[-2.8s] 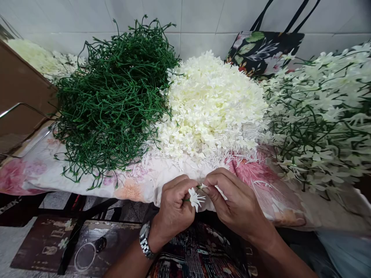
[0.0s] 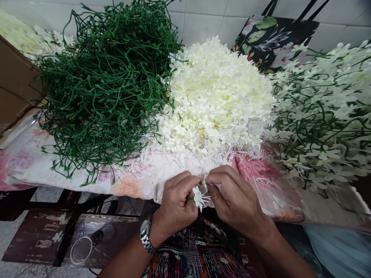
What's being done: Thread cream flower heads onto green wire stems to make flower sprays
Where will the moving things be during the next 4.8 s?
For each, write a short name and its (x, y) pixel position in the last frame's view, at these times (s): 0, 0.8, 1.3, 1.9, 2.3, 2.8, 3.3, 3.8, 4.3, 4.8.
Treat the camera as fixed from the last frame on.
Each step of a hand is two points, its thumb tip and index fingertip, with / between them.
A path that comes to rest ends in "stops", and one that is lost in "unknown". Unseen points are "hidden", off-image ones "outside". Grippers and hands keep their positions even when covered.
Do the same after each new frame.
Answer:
green stem with cream flower: (196, 197) (201, 197) (191, 198) (197, 196) (198, 195) (184, 181) (195, 189) (198, 185) hidden hidden
cream flower head: (204, 181) (201, 180) (207, 186) (207, 181) (204, 179) (201, 178) (211, 190) (210, 184) hidden hidden
left hand: (188, 195)/(203, 193) (187, 195)/(196, 200) (192, 190)/(205, 184) (188, 193)/(203, 191) (186, 196)/(203, 191) (201, 183)/(191, 189) (211, 195)/(209, 203) (209, 193)/(204, 202) (200, 183)/(199, 165) (172, 176)/(181, 174)
right hand: (210, 182)/(206, 186) (210, 181)/(202, 187) (216, 185)/(211, 187) (214, 179)/(210, 183) (210, 178)/(207, 184) (237, 181)/(235, 176) (221, 188)/(217, 194) (217, 187)/(214, 194) outside outside

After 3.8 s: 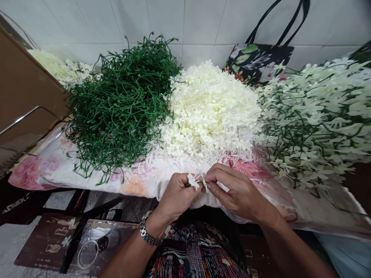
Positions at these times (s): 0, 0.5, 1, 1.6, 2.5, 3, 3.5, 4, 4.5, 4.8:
green stem with cream flower: (194, 182) outside hidden hidden hidden hidden hidden hidden hidden hidden
forked green wire stem: hidden hidden hidden hidden (163, 172) (160, 182) (165, 182) (146, 171) stops
cream flower head: hidden hidden hidden hidden hidden hidden hidden hidden (200, 160) (204, 169)
left hand: (203, 189)/(199, 196) (194, 179)/(194, 165) (172, 173)/(179, 172) (141, 180)/(148, 181) (145, 174)/(158, 170) (143, 171)/(154, 160) (153, 182)/(160, 181) (193, 156)/(199, 161) (192, 161)/(194, 165) (200, 170)/(201, 173)
right hand: (209, 183)/(207, 189) outside outside/(362, 134) (219, 170)/(220, 175) (214, 170)/(215, 169) (217, 167)/(215, 168) (220, 166)/(217, 169) (224, 163)/(220, 166) (226, 166)/(224, 169) (218, 167)/(213, 173)

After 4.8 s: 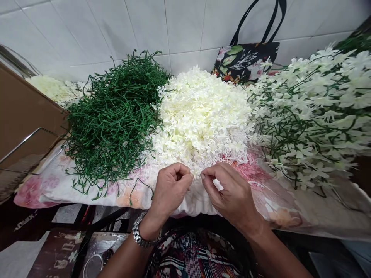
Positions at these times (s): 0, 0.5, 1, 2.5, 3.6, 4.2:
forked green wire stem: (139, 181) (139, 181) (139, 181) (155, 195) (156, 195) (169, 194)
cream flower head: (194, 177) (197, 186) (193, 190) (204, 189) stops
left hand: (190, 178)/(190, 181) (195, 188)/(197, 192) (193, 188)/(190, 186) (137, 193)/(147, 193) (140, 186)/(149, 189) (161, 179)/(166, 186)
right hand: (207, 174)/(203, 181) (207, 182)/(204, 189) (202, 190)/(197, 198) (207, 191)/(205, 192) stops

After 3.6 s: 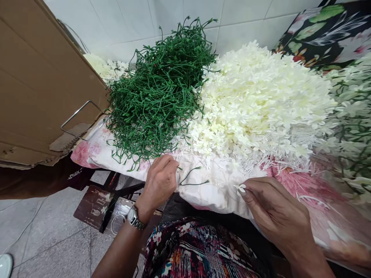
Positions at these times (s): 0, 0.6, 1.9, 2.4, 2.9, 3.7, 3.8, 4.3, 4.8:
forked green wire stem: (185, 180) (199, 182) (231, 195) (228, 189) (227, 189) (227, 189) (226, 189) (226, 188) (225, 197)
cream flower head: (241, 188) (243, 188) (239, 196) (234, 189) (233, 188) stops
left hand: (171, 167)/(179, 173) (193, 166)/(197, 174) (227, 191)/(232, 199) (223, 187)/(230, 195) (225, 188)/(230, 192) (224, 189)/(228, 194) (223, 189)/(228, 194) (221, 188)/(228, 195) (226, 186)/(227, 190)
right hand: (246, 191)/(242, 191) (246, 191)/(245, 190) (248, 196)/(243, 204) (242, 187)/(239, 196) (240, 191)/(236, 192) (241, 190)/(234, 194) (240, 189)/(234, 193) (238, 190)/(232, 194) (244, 190)/(237, 189)

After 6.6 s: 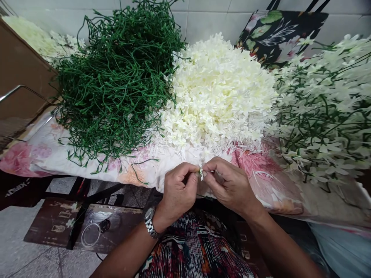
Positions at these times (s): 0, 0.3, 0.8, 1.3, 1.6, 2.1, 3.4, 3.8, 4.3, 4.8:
forked green wire stem: (197, 174) (191, 181) (192, 181) (198, 177) (189, 162) (207, 151) (200, 168) (197, 171) (193, 170) (197, 173)
cream flower head: (201, 172) (195, 166) (191, 170) (181, 177) (171, 167) hidden (181, 168) (178, 174) (177, 164) (179, 174)
left hand: (194, 173)/(200, 177) (187, 166)/(190, 167) (186, 175)/(186, 171) (200, 176)/(199, 184) (193, 163)/(190, 167) (199, 155)/(204, 158) (211, 166)/(205, 169) (205, 171)/(203, 172) (212, 168)/(196, 175) (209, 173)/(200, 173)
right hand: (207, 171)/(203, 176) (213, 186)/(211, 170) (207, 188)/(199, 191) (231, 170)/(222, 165) (230, 168)/(227, 173) (232, 168)/(227, 172) (229, 178)/(220, 180) (221, 178)/(212, 176) (219, 178)/(221, 158) (216, 179)/(213, 176)

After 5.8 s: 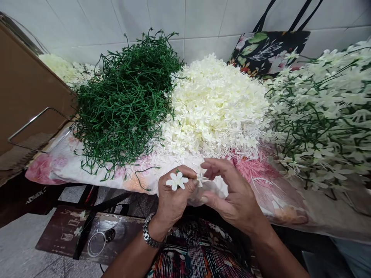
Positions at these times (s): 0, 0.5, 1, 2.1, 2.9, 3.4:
cream flower head: (177, 181) (179, 180) (186, 190) (187, 184) (180, 179) (174, 184)
left hand: (197, 178)/(196, 180) (191, 178)/(200, 175) (193, 187)/(207, 185) (188, 183)/(196, 191) (188, 177)/(193, 180) (192, 178)/(193, 182)
right hand: (200, 190)/(203, 166) (213, 178)/(212, 184) (212, 181)/(211, 189) (205, 179)/(202, 188) (202, 176)/(202, 181) (196, 183)/(196, 179)

